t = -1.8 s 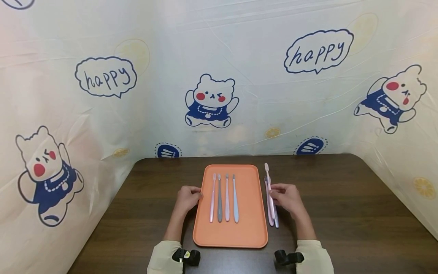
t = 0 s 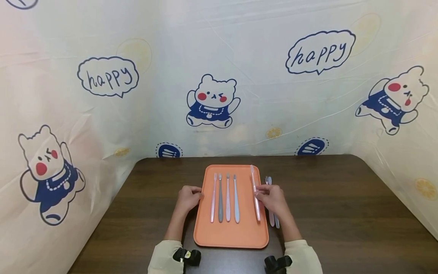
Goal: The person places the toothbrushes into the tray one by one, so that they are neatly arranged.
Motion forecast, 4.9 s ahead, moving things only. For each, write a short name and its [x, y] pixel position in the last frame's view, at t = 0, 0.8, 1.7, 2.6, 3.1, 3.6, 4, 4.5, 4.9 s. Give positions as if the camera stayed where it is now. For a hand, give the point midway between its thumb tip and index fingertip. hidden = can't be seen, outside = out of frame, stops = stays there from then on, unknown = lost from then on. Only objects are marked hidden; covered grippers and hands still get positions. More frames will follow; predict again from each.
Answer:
slim pink toothbrush: [255, 193] [250, 196] [244, 199] stops
right hand: [250, 192] [244, 193] [238, 197] [239, 197] [243, 193] [255, 190] [262, 188] [268, 192] [270, 197]

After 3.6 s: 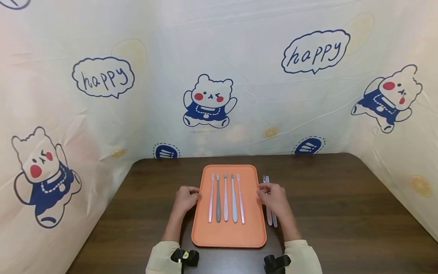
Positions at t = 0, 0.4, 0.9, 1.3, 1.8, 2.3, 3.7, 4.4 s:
right hand: [252, 189] [259, 188] [266, 191] [267, 196] [269, 199] [271, 202] [270, 200] [263, 197]

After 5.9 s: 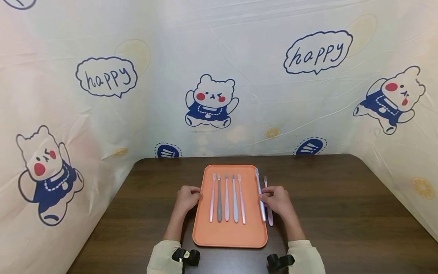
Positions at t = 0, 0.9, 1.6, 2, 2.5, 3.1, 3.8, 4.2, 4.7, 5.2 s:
lavender-blue toothbrush: [260, 195] [256, 196] [252, 197] [250, 198] stops
right hand: [256, 196] [250, 196] [246, 197] [244, 198] [242, 200] [242, 197] [254, 192] [258, 194] [263, 199] [265, 202]

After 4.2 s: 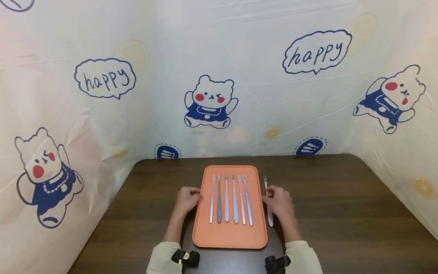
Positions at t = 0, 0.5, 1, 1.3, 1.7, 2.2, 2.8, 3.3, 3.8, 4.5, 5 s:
thick-handled pink toothbrush: [268, 202] [268, 202] [271, 200] [270, 201] [272, 203] [272, 201] [271, 198] [267, 194] [264, 195] [260, 196] [258, 198]
right hand: [258, 195] [263, 200] [265, 203] [265, 204] [266, 206] [266, 204] [265, 199] [261, 196] [258, 196] [254, 197] [253, 199]

